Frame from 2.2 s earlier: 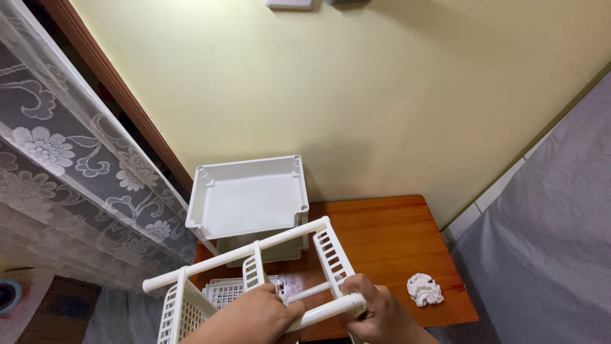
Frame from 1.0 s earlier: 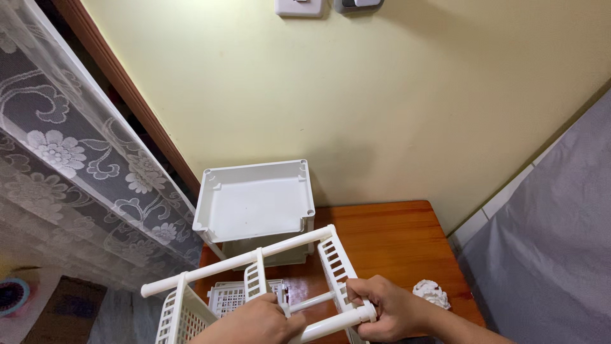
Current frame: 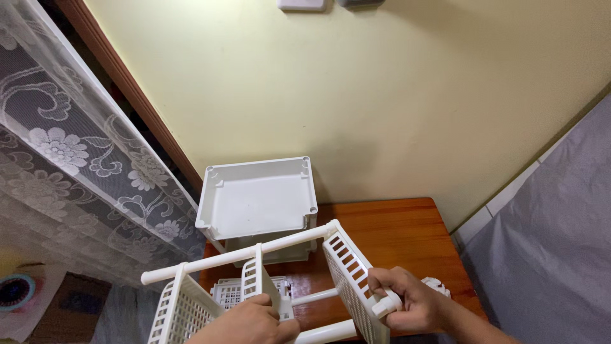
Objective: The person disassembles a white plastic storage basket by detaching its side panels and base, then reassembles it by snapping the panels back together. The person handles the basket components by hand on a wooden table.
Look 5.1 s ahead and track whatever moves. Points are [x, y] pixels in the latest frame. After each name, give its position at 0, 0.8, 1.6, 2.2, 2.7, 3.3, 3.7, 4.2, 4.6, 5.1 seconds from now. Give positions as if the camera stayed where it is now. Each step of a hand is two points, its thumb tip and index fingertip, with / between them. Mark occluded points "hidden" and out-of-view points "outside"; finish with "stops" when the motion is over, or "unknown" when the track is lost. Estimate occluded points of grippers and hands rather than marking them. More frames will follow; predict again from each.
white plastic tiered rack with poles: [250, 290] [273, 313] [270, 322] [268, 329] [273, 335] [264, 333] [262, 333] [260, 332] [262, 318] [273, 309]
white perforated basket tray: [355, 282] [361, 286] [379, 311] [370, 314] [364, 328] [383, 294] [398, 283] [399, 279] [406, 271] [398, 220]
left hand: [285, 340]/[281, 336] [295, 269]/[283, 245] [299, 283]/[285, 295] [297, 291]/[278, 294] [297, 319]/[276, 322] [278, 313]/[266, 310] [271, 305]/[261, 309] [269, 297]/[260, 300] [255, 293]/[254, 298] [250, 306]/[248, 304]
right hand: [391, 317]/[391, 297] [398, 329]/[389, 307] outside/[377, 264] [333, 268]/[336, 260] [343, 283]/[343, 281] [407, 239]/[399, 240] [419, 239]/[419, 231] [393, 257]/[405, 235] [391, 264]/[400, 238] [424, 270]/[420, 224]

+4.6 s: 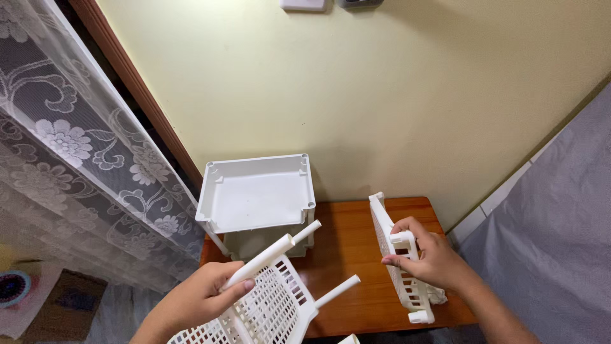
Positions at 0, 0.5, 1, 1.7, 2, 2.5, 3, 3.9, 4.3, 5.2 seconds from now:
white plastic tiered rack with poles: [260, 308] [270, 300] [276, 300] [285, 297] [304, 287] [333, 271] [341, 266] [339, 266] [332, 281] [303, 323]
white perforated basket tray: [399, 260] [391, 215] [393, 223] [385, 235] [401, 234] [398, 231] [393, 233] [399, 234] stops
left hand: [253, 284]/[252, 289] [248, 296]/[246, 295] [242, 297]/[245, 296] [252, 295]/[260, 290] [274, 285]/[276, 285] [291, 272]/[298, 269] [298, 264]/[300, 265] [297, 264]/[302, 265] [307, 270]/[309, 270] [325, 276]/[325, 276]
right hand: [385, 258]/[394, 233] [416, 265]/[413, 220] [434, 270]/[417, 257] [411, 275]/[402, 266] [428, 269]/[419, 265] [425, 264]/[416, 260] [423, 268]/[412, 262] [438, 272]/[423, 248] [422, 259]/[409, 246] outside

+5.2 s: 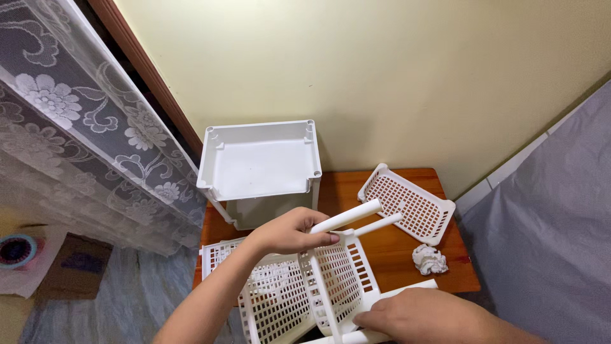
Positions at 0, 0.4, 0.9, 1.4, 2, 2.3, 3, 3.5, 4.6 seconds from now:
white plastic tiered rack with poles: [315, 287] [318, 290] [329, 286] [325, 263] [333, 250] [332, 242] [346, 238] [348, 242] [342, 239]
left hand: [337, 242]/[335, 242] [346, 240]/[340, 241] [328, 239]/[315, 222] [332, 338]/[304, 322] [350, 307]/[326, 296] [349, 294]/[326, 286] [366, 289]/[348, 280] [366, 290]/[344, 284] [369, 282]/[353, 267]
right hand: [383, 337]/[361, 325] outside/[375, 337] outside/[383, 334] [402, 317]/[394, 300] [406, 299]/[397, 283] [401, 289]/[393, 272] [415, 284]/[406, 269] [414, 287]/[405, 273] [405, 277]/[400, 263]

